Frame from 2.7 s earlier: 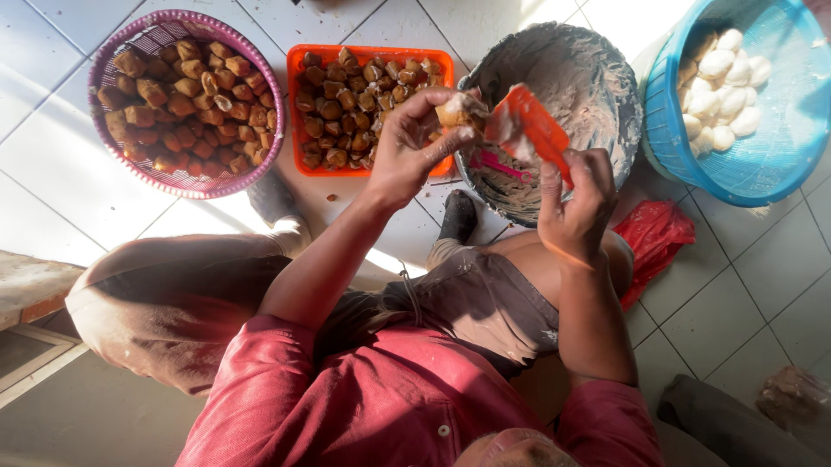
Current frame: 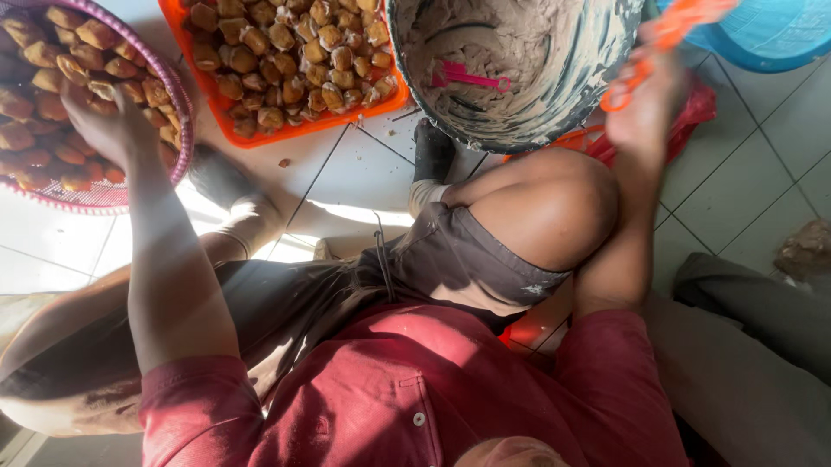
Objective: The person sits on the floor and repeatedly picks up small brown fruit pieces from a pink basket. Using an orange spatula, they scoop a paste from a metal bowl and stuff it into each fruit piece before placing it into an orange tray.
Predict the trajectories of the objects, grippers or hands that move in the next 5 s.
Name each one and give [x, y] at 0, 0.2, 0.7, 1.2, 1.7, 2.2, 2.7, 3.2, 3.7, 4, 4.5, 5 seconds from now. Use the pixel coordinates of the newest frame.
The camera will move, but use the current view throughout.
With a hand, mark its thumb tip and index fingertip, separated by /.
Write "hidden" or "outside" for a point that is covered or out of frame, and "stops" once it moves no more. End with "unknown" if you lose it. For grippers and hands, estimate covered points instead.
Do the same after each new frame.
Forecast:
orange spatula: [662, 36] [537, 68] [509, 71] [548, 41] [752, 67] outside outside [558, 17] [580, 26] [544, 45] [512, 59] [516, 68]
small brown fruit piece: hidden hidden hidden hidden hidden hidden [77, 24] [478, 118] [497, 143] [425, 77] [407, 95] [392, 78]
left hand: [114, 86]/[54, 67] [166, 145]/[121, 134] [167, 136]/[156, 130] [169, 126]/[151, 119] [173, 102]/[156, 103] unknown
right hand: [654, 48]/[649, 35] [546, 89]/[538, 85] [509, 47]/[504, 51] [562, 27]/[561, 19] [817, 7]/[807, 46] [734, 18]/[718, 23] [668, 27]/[650, 44] [503, 107]/[514, 83] [526, 110]/[524, 91] [528, 99]/[506, 109] [528, 95]/[510, 85] [526, 107]/[556, 84]

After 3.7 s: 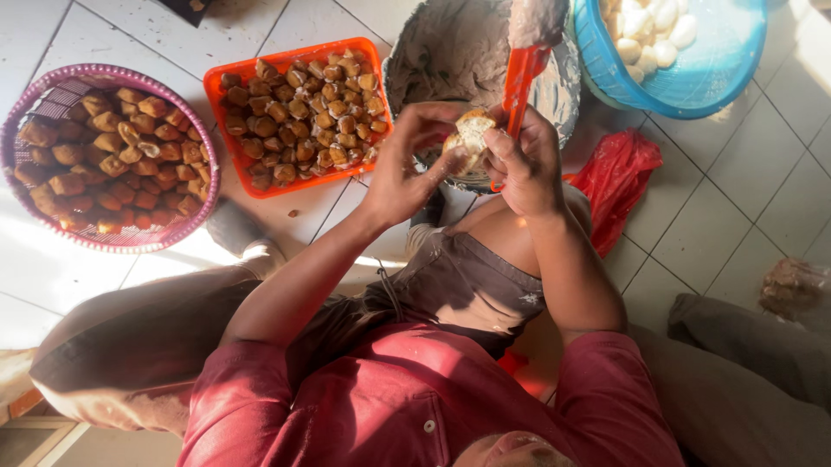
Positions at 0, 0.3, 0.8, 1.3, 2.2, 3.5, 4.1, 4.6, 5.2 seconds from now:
orange spatula: [523, 71] [500, 86] [478, 96] [482, 103] [449, 122] [513, 105] [472, 99] [497, 88] [498, 84]
small brown fruit piece: [470, 137] [417, 97] [408, 91] [396, 87] [325, 53] [316, 170] stops
small brown fruit piece: hidden hidden hidden hidden hidden hidden hidden [451, 126] [435, 135]
left hand: [457, 152]/[448, 134] [411, 91]/[417, 98] [420, 128]/[416, 72] [416, 106]/[413, 65] [346, 86]/[320, 60] unknown
right hand: [493, 132]/[490, 122] [494, 125]/[479, 137] [492, 117]/[480, 118] [492, 129]/[513, 113] [479, 132]/[460, 167] [538, 120]/[514, 174] [490, 129]/[473, 161] [449, 146]/[467, 119] [465, 129]/[463, 122]

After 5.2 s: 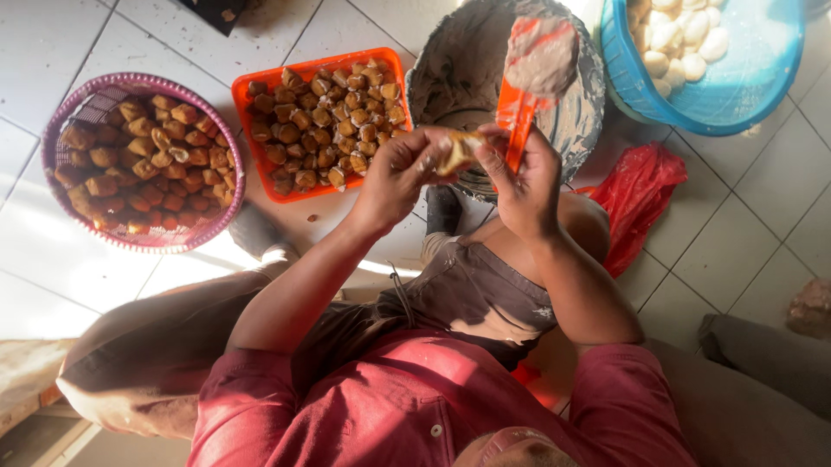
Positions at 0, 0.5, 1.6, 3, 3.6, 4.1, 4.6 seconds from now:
orange spatula: [523, 104] [478, 116] [442, 148] [584, 122] [529, 151] [482, 113] [584, 26]
small brown fruit piece: [457, 152] [442, 132] [370, 98] hidden hidden hidden hidden
left hand: [442, 141]/[461, 142] [425, 126]/[436, 111] [373, 105]/[363, 79] [199, 159]/[159, 160] [193, 239]/[154, 223] [171, 232]/[153, 232] [199, 95]/[213, 86]
right hand: [488, 148]/[486, 140] [492, 144]/[476, 137] [467, 170]/[477, 151] [612, 127]/[571, 136] [536, 162]/[533, 165] [494, 128]/[484, 129] [575, 74]/[569, 77]

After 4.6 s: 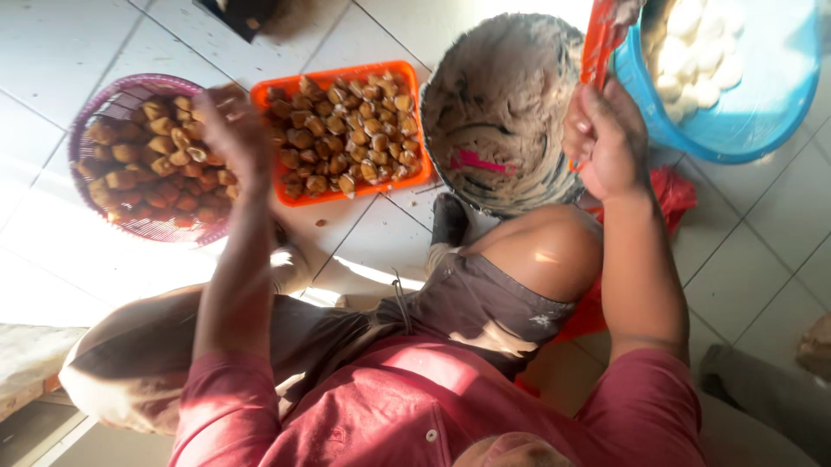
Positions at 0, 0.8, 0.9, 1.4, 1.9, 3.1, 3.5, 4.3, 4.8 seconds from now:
orange spatula: [597, 49] [509, 103] [517, 98] [509, 114] [479, 128] [463, 141] [461, 133] [509, 137] [539, 118]
small brown fruit piece: [226, 99] [452, 156] [448, 152] [439, 144] [423, 112] [389, 102] [405, 134] [388, 170] hidden
left hand: [220, 98]/[234, 91] [459, 159]/[455, 124] [451, 155]/[455, 122] [445, 145]/[451, 138] [419, 128]/[423, 82] [397, 115]/[386, 88] [407, 150]/[397, 113] [402, 170]/[387, 157] [269, 113]/[248, 113]
right hand: [587, 95]/[580, 98] [471, 174]/[489, 149] [476, 171]/[493, 144] [494, 155]/[496, 159] [499, 144]/[492, 143] [484, 163]/[498, 152] [483, 163]/[479, 165] [525, 155]/[503, 172] [565, 151]/[527, 172]

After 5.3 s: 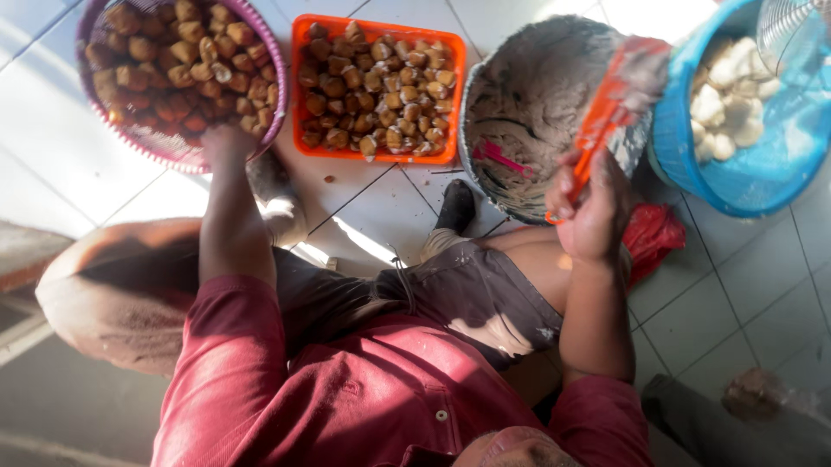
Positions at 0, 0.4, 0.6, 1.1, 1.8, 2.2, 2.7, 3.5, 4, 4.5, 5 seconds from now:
orange spatula: [605, 114] [607, 121] [624, 122] [690, 134] [652, 108] [572, 102] [572, 111] [565, 111] [517, 129] [492, 142] [531, 121]
small brown fruit piece: hidden hidden hidden hidden hidden [515, 158] [498, 119] [520, 111] [440, 56] [463, 102] [385, 138]
left hand: [253, 125]/[225, 124] [235, 109]/[215, 125] [229, 111]/[215, 110] [252, 106]/[251, 112] [273, 58]/[268, 54] [516, 159]/[511, 141] [489, 116]/[493, 116] [511, 152]/[504, 54] [429, 73]/[448, 4] [471, 129]/[453, 39] [401, 135]/[379, 125]
right hand: [609, 154]/[569, 159] [609, 159]/[572, 165] [628, 159]/[589, 164] [700, 149]/[656, 154] [634, 147]/[605, 151] [522, 166]/[541, 149] [564, 154]/[539, 163] [556, 147]/[557, 139] [528, 155]/[537, 146] [509, 160]/[494, 165] [543, 159]/[523, 162]

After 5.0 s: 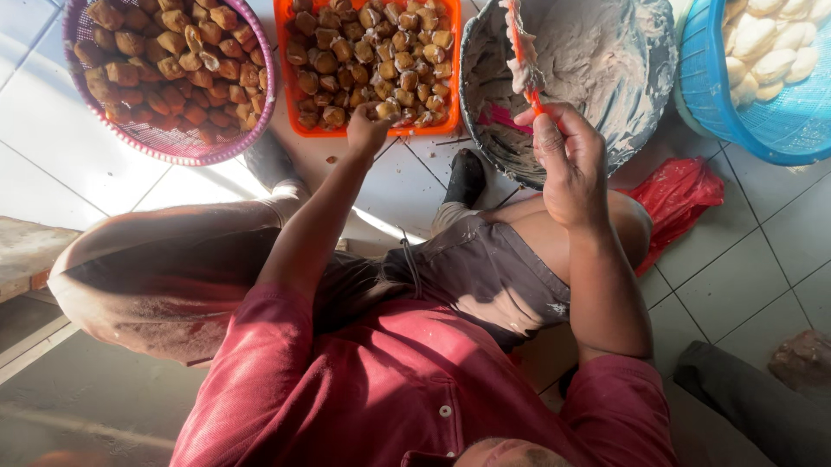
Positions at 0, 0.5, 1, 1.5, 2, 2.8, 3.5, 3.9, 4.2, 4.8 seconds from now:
orange spatula: [527, 75] [504, 67] [479, 66] [494, 58] [602, 101] [478, 145] [487, 32] [510, 43] [554, 51] [536, 61]
small brown fruit piece: hidden hidden hidden hidden hidden hidden [309, 15] [452, 95] [504, 113] [477, 92]
left hand: [402, 107]/[379, 99] [302, 50]/[274, 18] [256, 99]/[244, 96] [263, 104]/[247, 103] [260, 112]/[239, 114] [228, 90]/[211, 101] [316, 22]/[301, 13] [442, 93]/[437, 81] [476, 118]/[482, 95] [458, 92]/[465, 92]
right hand: [542, 118]/[521, 123] [523, 110]/[496, 118] [501, 105]/[470, 115] [515, 104]/[483, 108] [600, 118]/[588, 121] [495, 160]/[485, 153] [475, 89]/[470, 87] [472, 104]/[485, 90] [512, 109]/[523, 92] [519, 103]/[513, 101]

